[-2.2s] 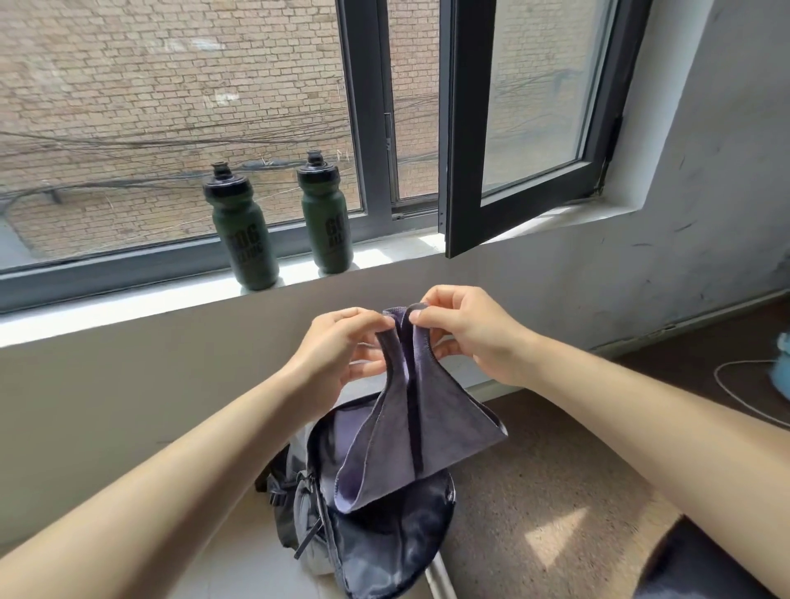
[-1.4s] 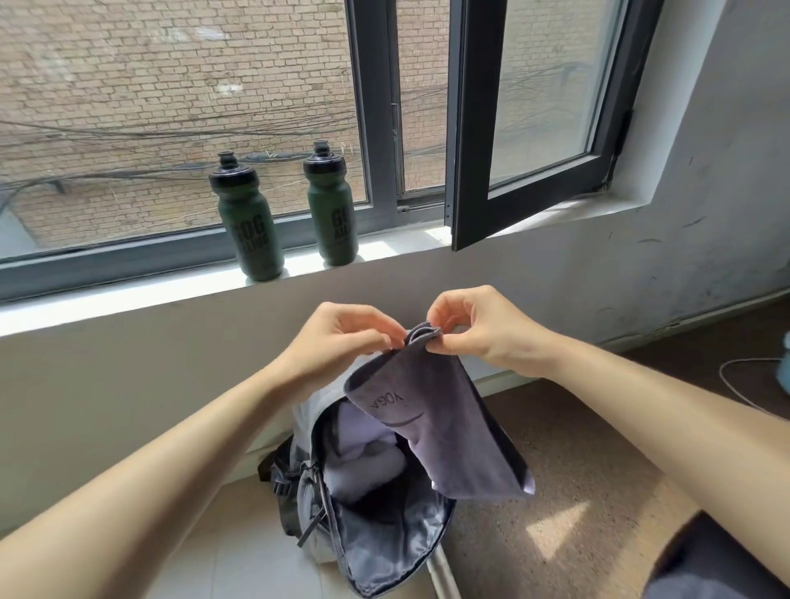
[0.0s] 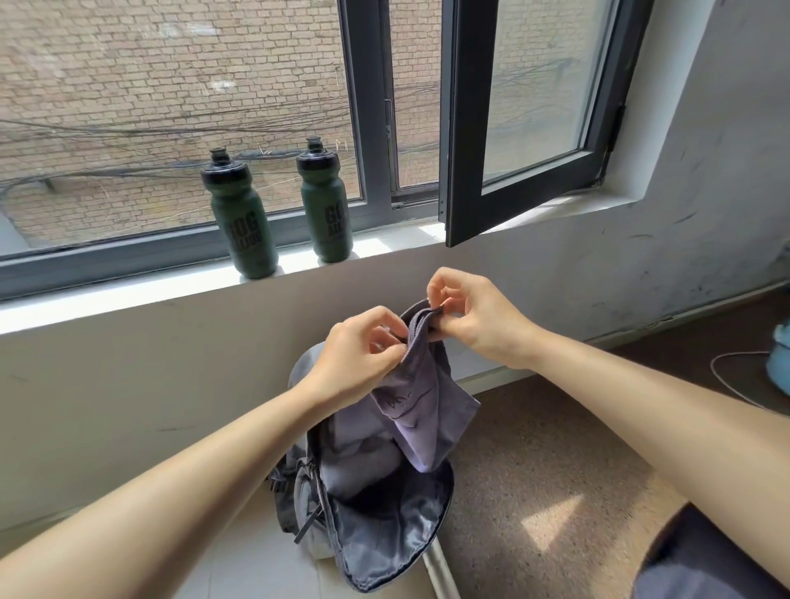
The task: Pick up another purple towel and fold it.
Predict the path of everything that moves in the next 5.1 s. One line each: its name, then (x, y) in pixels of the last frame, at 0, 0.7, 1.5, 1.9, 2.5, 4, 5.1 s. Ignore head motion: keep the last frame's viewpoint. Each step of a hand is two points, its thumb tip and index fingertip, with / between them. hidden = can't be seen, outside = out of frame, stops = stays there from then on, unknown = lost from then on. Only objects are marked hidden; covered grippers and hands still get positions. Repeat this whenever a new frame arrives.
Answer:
purple towel: (423, 393) (428, 397) (396, 396) (415, 363) (418, 369) (400, 346) (403, 360)
left hand: (401, 350)/(405, 341) (385, 353)/(389, 345) (349, 317)/(342, 325) (367, 284)/(405, 317) (415, 319)/(426, 317) (388, 355)/(384, 317) (339, 361)/(366, 359)
right hand: (433, 318)/(435, 307) (416, 338)/(417, 333) (426, 316)/(416, 326) (440, 269)/(427, 267) (462, 274)/(423, 330) (425, 345)/(412, 326) (430, 362)/(446, 345)

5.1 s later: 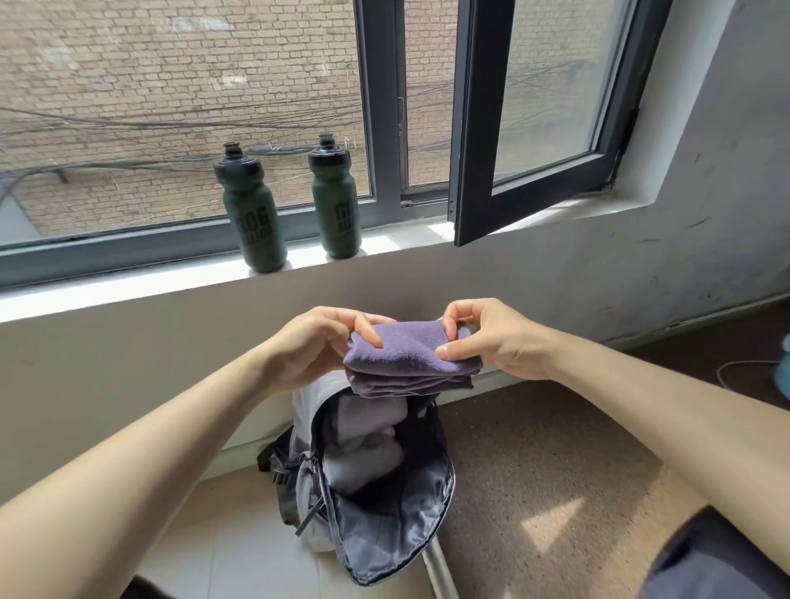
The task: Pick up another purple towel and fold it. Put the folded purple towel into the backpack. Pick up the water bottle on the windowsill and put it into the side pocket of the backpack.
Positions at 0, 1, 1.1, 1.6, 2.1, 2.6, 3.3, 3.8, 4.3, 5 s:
purple towel: (410, 357) (389, 430) (398, 431) (382, 418) (377, 414) (384, 430) (365, 434) stops
green water bottle with black cap: (336, 200) (336, 200) (336, 200) (336, 200) (336, 200) (336, 200) (336, 200) (334, 199) (427, 299) (482, 376)
gray backpack: (364, 467) (364, 467) (373, 436) (369, 411) (363, 408) (369, 412) (358, 412) (358, 412) (358, 412) (380, 422)
left hand: (346, 356)/(373, 354) (371, 445)/(386, 439) (369, 461)/(394, 445) (351, 459)/(364, 445) (362, 461)/(377, 426) (375, 467)/(373, 461) (316, 322)/(327, 320) (278, 302)/(286, 292) (365, 326)/(374, 314) (416, 379)/(416, 369)
right hand: (437, 360)/(453, 343) (423, 487)/(428, 455) (436, 506)/(427, 470) (434, 449)/(440, 440) (452, 430)/(438, 424) (458, 430)/(431, 418) (393, 341)/(403, 337) (300, 207)/(333, 185) (399, 308)/(414, 272) (469, 366)/(484, 348)

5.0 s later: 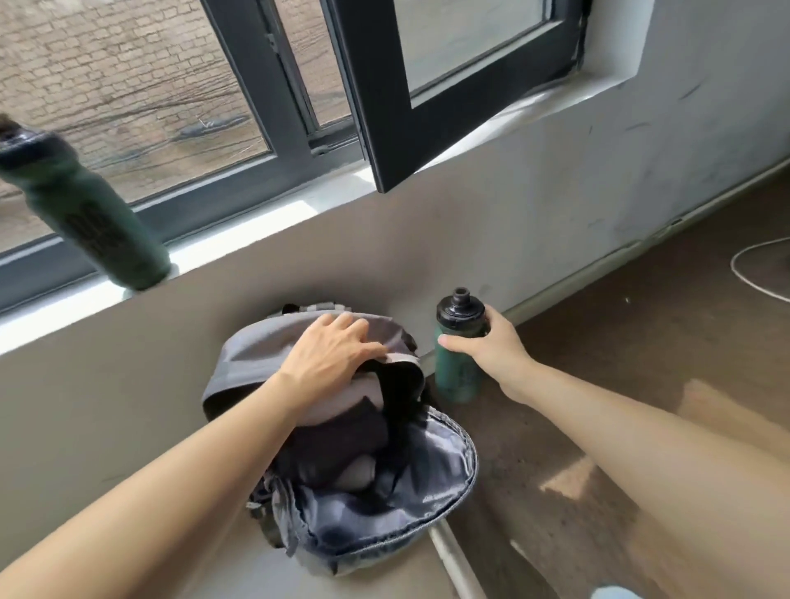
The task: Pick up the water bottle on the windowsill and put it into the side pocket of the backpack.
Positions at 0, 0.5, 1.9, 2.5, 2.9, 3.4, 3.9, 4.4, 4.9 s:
green water bottle with black cap: (459, 346) (402, 349) (392, 347) (368, 372) (367, 378) (387, 367) (379, 381) (402, 386) (413, 378)
gray backpack: (343, 435) (324, 437) (297, 432) (287, 449) (285, 453) (291, 449) (289, 452) (299, 444) (308, 447)
left hand: (374, 373)/(375, 358) (335, 373)/(321, 362) (412, 366)/(384, 327) (385, 396)/(369, 370) (383, 402)/(367, 373) (413, 378)/(370, 348) (405, 393)/(367, 370) (418, 406)/(390, 372) (364, 393)/(343, 417)
right hand: (437, 341)/(454, 312) (388, 350)/(409, 325) (424, 385)/(431, 395) (428, 400)/(421, 394) (406, 402)/(418, 402) (424, 413)/(412, 408) (432, 408)/(422, 382) (431, 409)/(406, 388) (398, 400)/(406, 379)

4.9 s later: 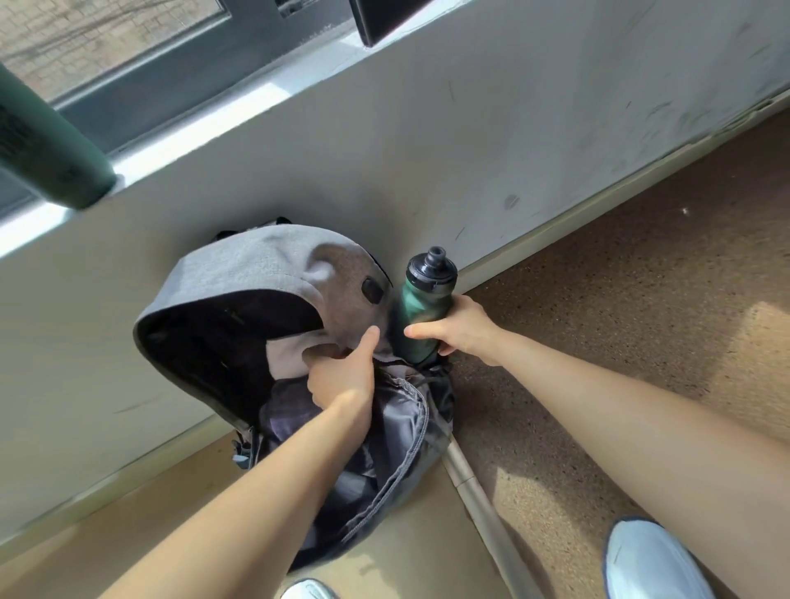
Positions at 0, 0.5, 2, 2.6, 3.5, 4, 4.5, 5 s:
green water bottle with black cap: (423, 308) (410, 315) (422, 339) (418, 325) (326, 350) (326, 350) hidden hidden
green water bottle with black cap: (47, 142) (47, 142) (47, 142) (47, 142) (47, 142) outside outside (22, 475)
gray backpack: (309, 383) (313, 381) (308, 379) (321, 380) (338, 363) stops
left hand: (367, 325)/(345, 351) (373, 307)/(364, 343) (372, 297)/(371, 335) (380, 293)/(383, 313) (5, 190)/outside outside outside (89, 410)/(55, 414)
right hand: (406, 332)/(416, 308) (406, 362)/(416, 325) (420, 368)/(406, 325) (427, 337)/(426, 292) (68, 180)/(82, 143) outside (19, 484)/(47, 409) (215, 462)/(211, 411)

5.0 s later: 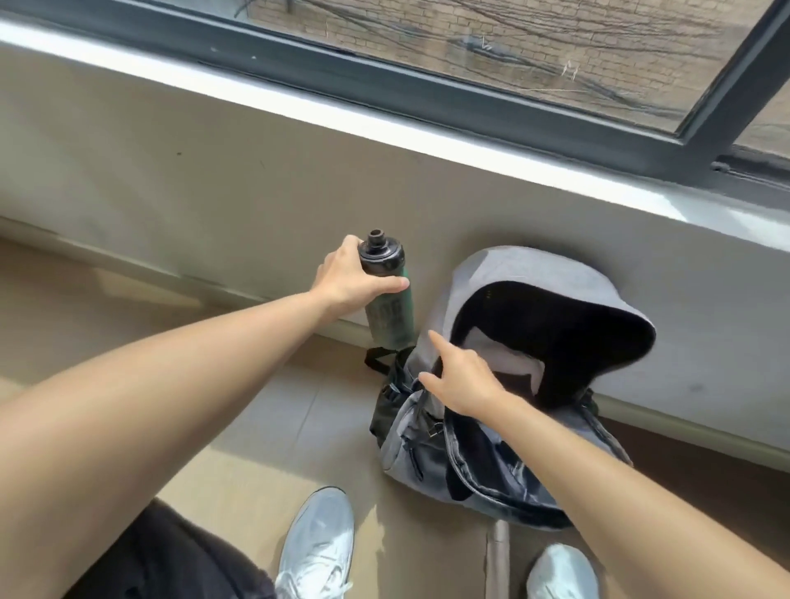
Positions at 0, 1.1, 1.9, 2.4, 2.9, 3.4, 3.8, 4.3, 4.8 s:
green water bottle with black cap: (388, 293) (429, 323) (426, 343) (426, 340) (422, 343) (427, 343) (424, 358) (418, 368) (428, 376)
left hand: (407, 280)/(369, 259) (405, 373)/(412, 369) (387, 372)/(386, 370) (390, 360)/(395, 358) (401, 369)/(405, 352) (450, 339)/(443, 306) (438, 374)/(434, 335) (422, 386)/(420, 347) (429, 408)/(411, 397)
right hand: (423, 375)/(431, 339) (416, 316)/(440, 275) (420, 327)/(450, 311) (411, 323)/(444, 314) (407, 338)/(438, 318) (466, 319)/(479, 345) (471, 315)/(471, 328) (474, 320)/(472, 326) (484, 446)/(493, 409)

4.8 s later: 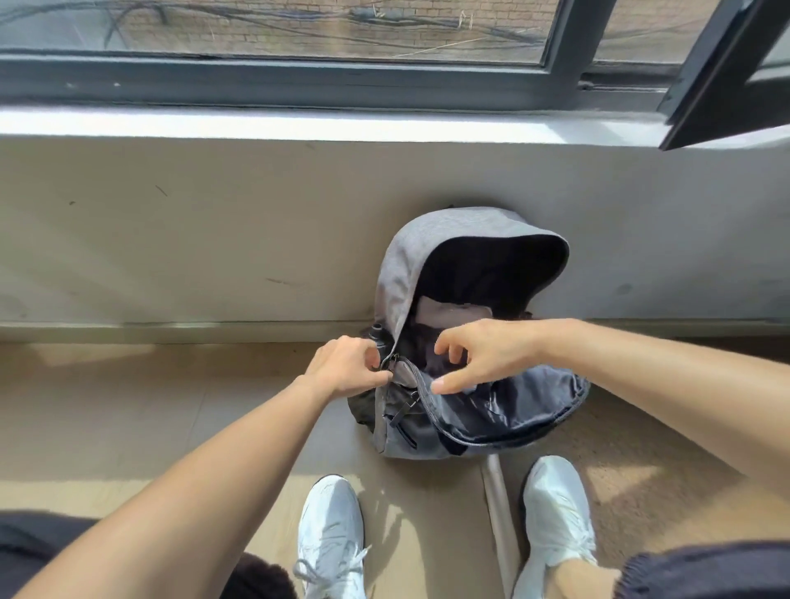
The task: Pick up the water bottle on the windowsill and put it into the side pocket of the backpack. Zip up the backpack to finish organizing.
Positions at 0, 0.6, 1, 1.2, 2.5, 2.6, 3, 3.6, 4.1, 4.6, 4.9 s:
left hand: (389, 376)/(372, 371) (391, 360)/(368, 369) (417, 242)/(411, 266) (414, 247)/(413, 270) (500, 245)/(486, 215) (517, 245)/(504, 218) (492, 207)/(485, 210) (491, 213)/(487, 204) (531, 238)/(527, 230) (527, 235)/(515, 225) (515, 235)/(503, 217)
right hand: (429, 390)/(439, 357) (490, 331)/(493, 323) (460, 265)/(459, 258) (423, 281)/(426, 263) (544, 218)/(536, 232) (546, 217)/(536, 233) (564, 247)/(552, 263) (558, 313)/(545, 320) (568, 323)/(555, 336) (592, 320)/(573, 351) (521, 343)/(518, 339)

